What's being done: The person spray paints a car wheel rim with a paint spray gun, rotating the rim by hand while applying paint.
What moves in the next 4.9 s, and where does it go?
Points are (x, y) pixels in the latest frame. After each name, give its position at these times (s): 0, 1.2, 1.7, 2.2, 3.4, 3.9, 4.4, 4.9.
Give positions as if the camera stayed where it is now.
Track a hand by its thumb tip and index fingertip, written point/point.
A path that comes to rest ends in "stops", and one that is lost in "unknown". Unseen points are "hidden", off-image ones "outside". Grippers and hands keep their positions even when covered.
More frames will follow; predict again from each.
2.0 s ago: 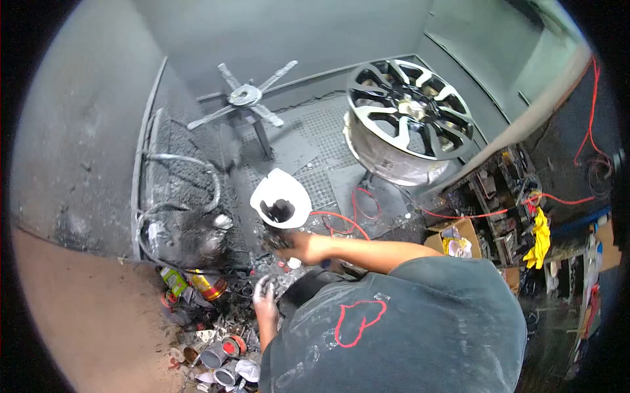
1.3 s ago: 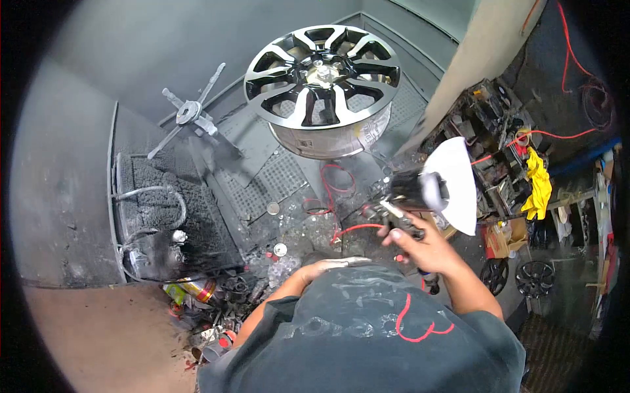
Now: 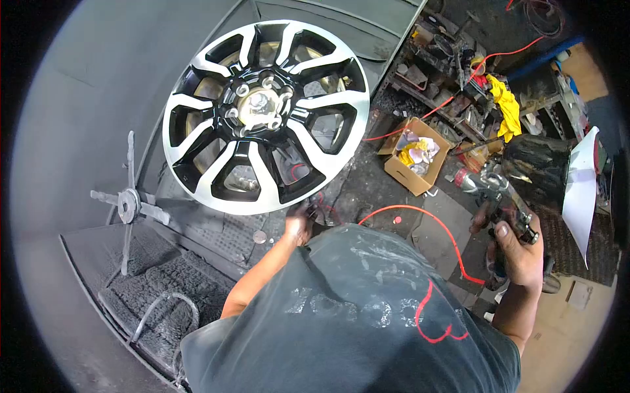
paint spray gun with black cup and white paper strainer: (518, 189) (516, 179) (511, 177) (520, 141) (514, 140) (507, 183) (497, 198) (521, 156)
left hand: (306, 199)/(308, 196) (313, 195)/(315, 192) (312, 196)/(313, 192) (307, 197)/(309, 198) (311, 196)/(314, 194) (319, 195)/(320, 190) (323, 190)/(326, 189) (295, 203)/(298, 202)
right hand: (498, 226)/(489, 200) (501, 225)/(490, 199) (501, 225)/(489, 203) (508, 170)/(500, 161) (499, 176)/(493, 167) (493, 237)/(478, 206) (484, 254)/(471, 209) (505, 187)/(499, 177)

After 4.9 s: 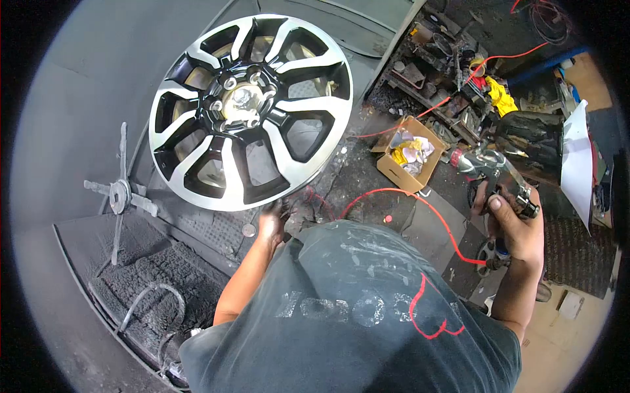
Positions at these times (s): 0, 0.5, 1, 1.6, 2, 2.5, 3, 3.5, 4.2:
paint spray gun with black cup and white paper strainer: (512, 165) (496, 199) (508, 170) (503, 164) (477, 213) (490, 184) (494, 171) (494, 183) (493, 175)
left hand: (279, 199)/(283, 198) (273, 200)/(277, 198) (262, 200)/(272, 198) (256, 199)/(265, 197) (255, 199)/(264, 197) (251, 199)/(257, 196) (238, 194)/(240, 190) (273, 198)/(281, 192) (260, 197)/(267, 195)
right hand: (492, 198)/(486, 186) (481, 254)/(472, 207) (485, 213)/(482, 190) (475, 210)/(478, 172) (459, 273)/(445, 228) (466, 238)/(461, 193) (469, 209)/(474, 175) (468, 225)/(471, 192) (464, 217)/(465, 183)

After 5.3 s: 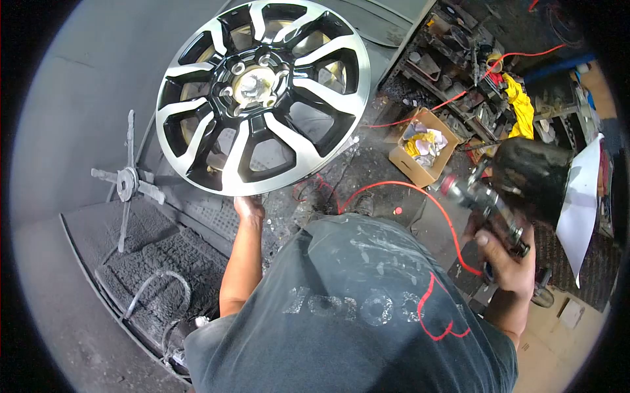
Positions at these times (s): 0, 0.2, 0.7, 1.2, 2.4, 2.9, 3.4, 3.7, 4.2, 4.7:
paint spray gun with black cup and white paper strainer: (508, 198) (487, 231) (495, 210) (497, 194) (483, 216) (482, 224) (485, 209) (479, 220) (487, 216) (507, 192)
left hand: (239, 181)/(245, 177) (256, 186)/(264, 182) (276, 188)/(282, 183) (266, 189)/(275, 185) (278, 188)/(284, 184) (268, 187)/(274, 187) (251, 185)/(255, 179) (243, 182)/(247, 176) (268, 190)/(275, 185) (273, 190)/(276, 187)
right hand: (476, 245)/(482, 207) (459, 286)/(452, 236) (464, 258)/(465, 211) (463, 242)/(468, 197) (454, 269)/(453, 228) (453, 279)/(445, 231) (456, 253)/(459, 211) (448, 272)/(445, 231) (457, 264)/(461, 218) (476, 229)/(481, 197)

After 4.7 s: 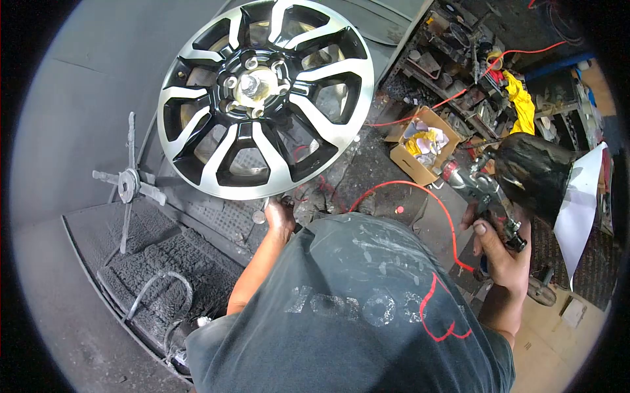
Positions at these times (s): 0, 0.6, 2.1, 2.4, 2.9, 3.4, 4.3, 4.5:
paint spray gun with black cup and white paper strainer: (510, 189) (511, 186) (495, 207) (498, 201) (477, 220) (503, 196) (480, 214) (501, 197)
left hand: (275, 189)/(278, 186) (255, 188)/(261, 184) (271, 191)/(275, 184) (263, 190)/(268, 187) (242, 185)/(249, 178) (256, 191)/(265, 185) (255, 186)/(261, 180) (254, 185)/(256, 178)
right hand: (479, 226)/(484, 194) (478, 228)/(483, 193) (465, 255)/(469, 209) (462, 251)/(466, 207) (449, 272)/(445, 232) (475, 229)/(482, 198) (454, 263)/(448, 223) (471, 245)/(472, 205)

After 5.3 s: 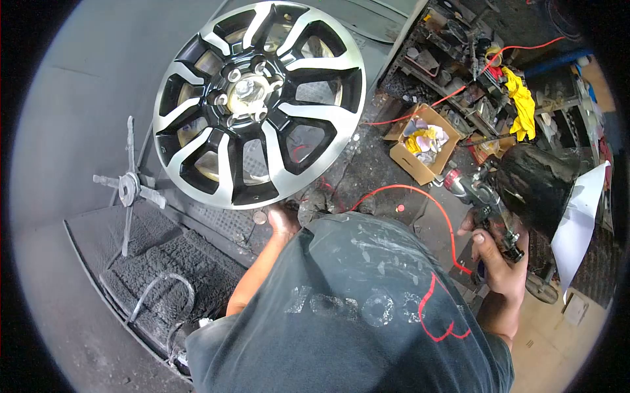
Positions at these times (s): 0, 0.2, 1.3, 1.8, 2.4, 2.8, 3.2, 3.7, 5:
black and silver car wheel rim: (254, 99) (253, 98) (251, 99) (250, 100) (250, 101) (248, 103) (248, 103) (248, 103) (240, 105)
paint spray gun with black cup and white paper strainer: (508, 198) (489, 213) (501, 198) (477, 228) (490, 184) (438, 189) (442, 177) (471, 166) (284, 111)
left hand: (272, 194)/(280, 187) (275, 191)/(283, 186) (240, 188)/(247, 181) (261, 196)/(267, 189) (261, 195)/(270, 190) (360, 228)/(375, 221) (358, 280)/(362, 254) (327, 233)/(328, 226) (248, 196)/(250, 188)
right hand: (472, 239)/(477, 197) (462, 258)/(463, 213) (472, 235)/(471, 207) (455, 278)/(449, 227) (463, 200)/(457, 187) (420, 212)/(417, 208) (424, 205)/(418, 201) (457, 233)/(440, 208) (282, 197)/(290, 146)

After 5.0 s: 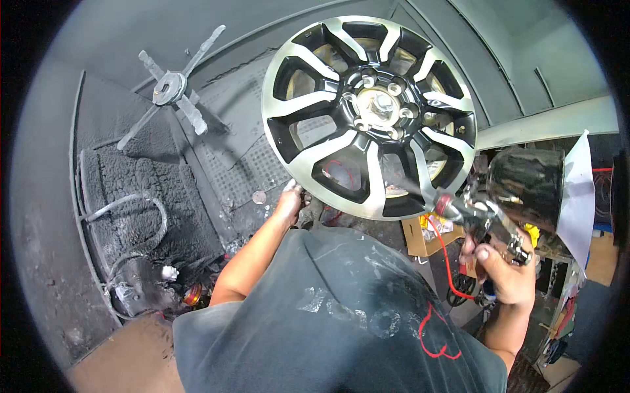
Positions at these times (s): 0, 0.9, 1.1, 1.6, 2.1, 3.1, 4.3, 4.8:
paint spray gun with black cup and white paper strainer: (504, 206) (498, 232) (499, 218) (500, 228) (514, 208) (498, 231) (508, 218) (508, 210)
left hand: (302, 184)/(307, 178) (310, 189)/(316, 188) (312, 191)/(318, 189) (317, 194)/(324, 193) (330, 202)/(336, 203) (311, 190)/(315, 187) (333, 203)/(335, 198) (311, 193)/(317, 186)
right hand: (478, 252)/(474, 215) (468, 283)/(465, 230) (468, 266)/(468, 219) (480, 277)/(471, 231) (488, 240)/(485, 225) (472, 282)/(467, 234) (478, 265)/(477, 224) (479, 251)/(480, 216)

